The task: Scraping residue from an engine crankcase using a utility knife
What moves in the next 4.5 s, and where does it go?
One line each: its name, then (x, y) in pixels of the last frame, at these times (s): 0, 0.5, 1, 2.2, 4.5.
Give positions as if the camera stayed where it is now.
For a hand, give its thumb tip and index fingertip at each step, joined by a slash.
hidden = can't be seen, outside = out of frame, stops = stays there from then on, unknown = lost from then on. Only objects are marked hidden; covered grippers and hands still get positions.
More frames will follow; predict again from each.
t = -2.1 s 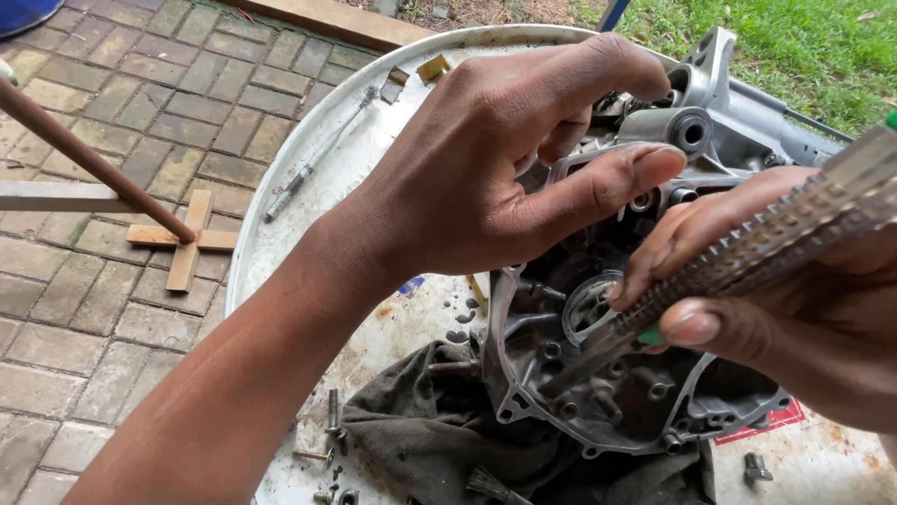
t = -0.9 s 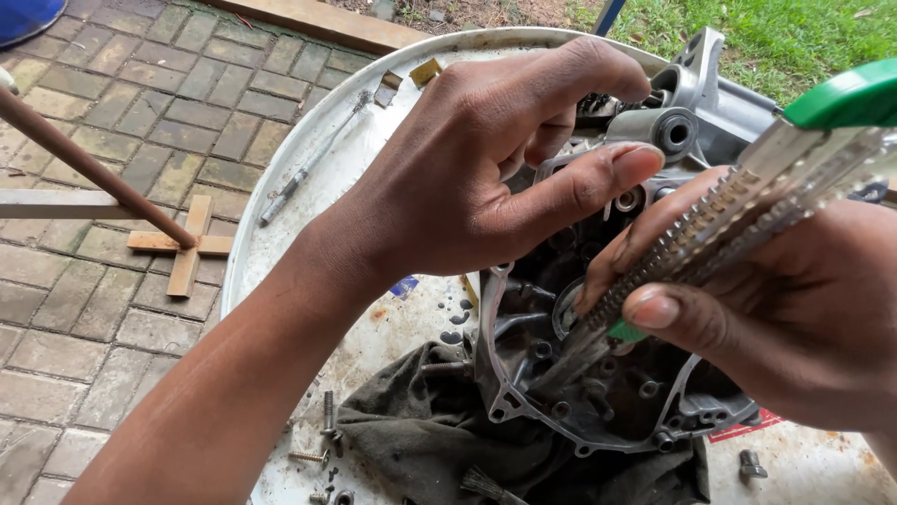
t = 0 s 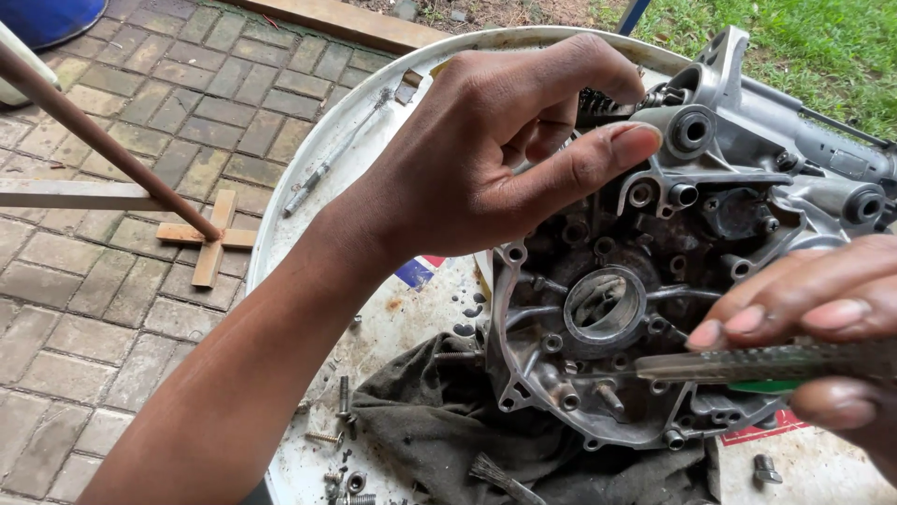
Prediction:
green and metal utility knife: (771, 365) (781, 380) (748, 441) (739, 377) hidden
left hand: (638, 144)/(626, 116) (635, 141)/(621, 126) (633, 142)/(617, 123) (636, 151)/(626, 121) (673, 297)/(629, 269)
right hand: (818, 389)/(822, 315) (829, 401)/(852, 330) (779, 480)/(809, 416) (757, 374)/(772, 346) unknown

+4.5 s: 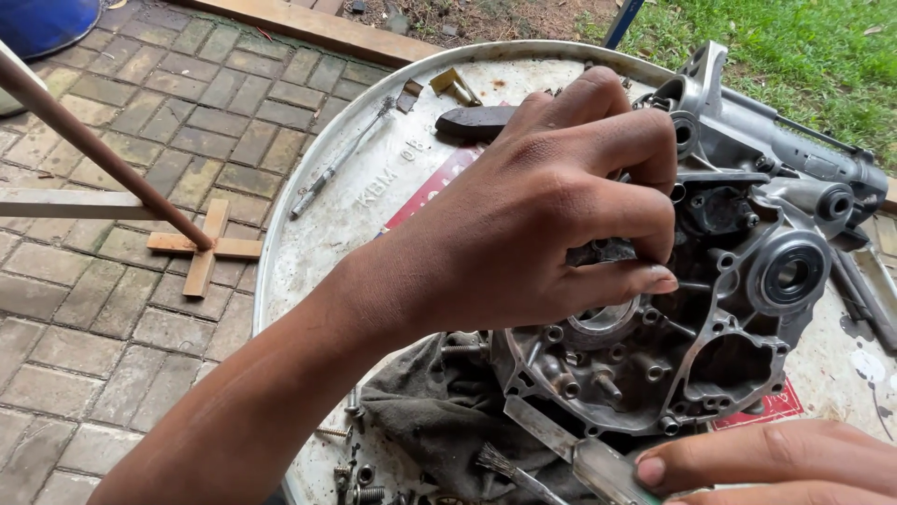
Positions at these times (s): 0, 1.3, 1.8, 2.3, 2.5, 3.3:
green and metal utility knife: hidden hidden hidden (861, 331) (842, 361) (842, 388)
left hand: (680, 287)/(641, 261) (687, 270)/(646, 253) (748, 349)/(716, 290) (735, 232)/(684, 236) (727, 249)/(665, 253) (723, 283)/(679, 276)

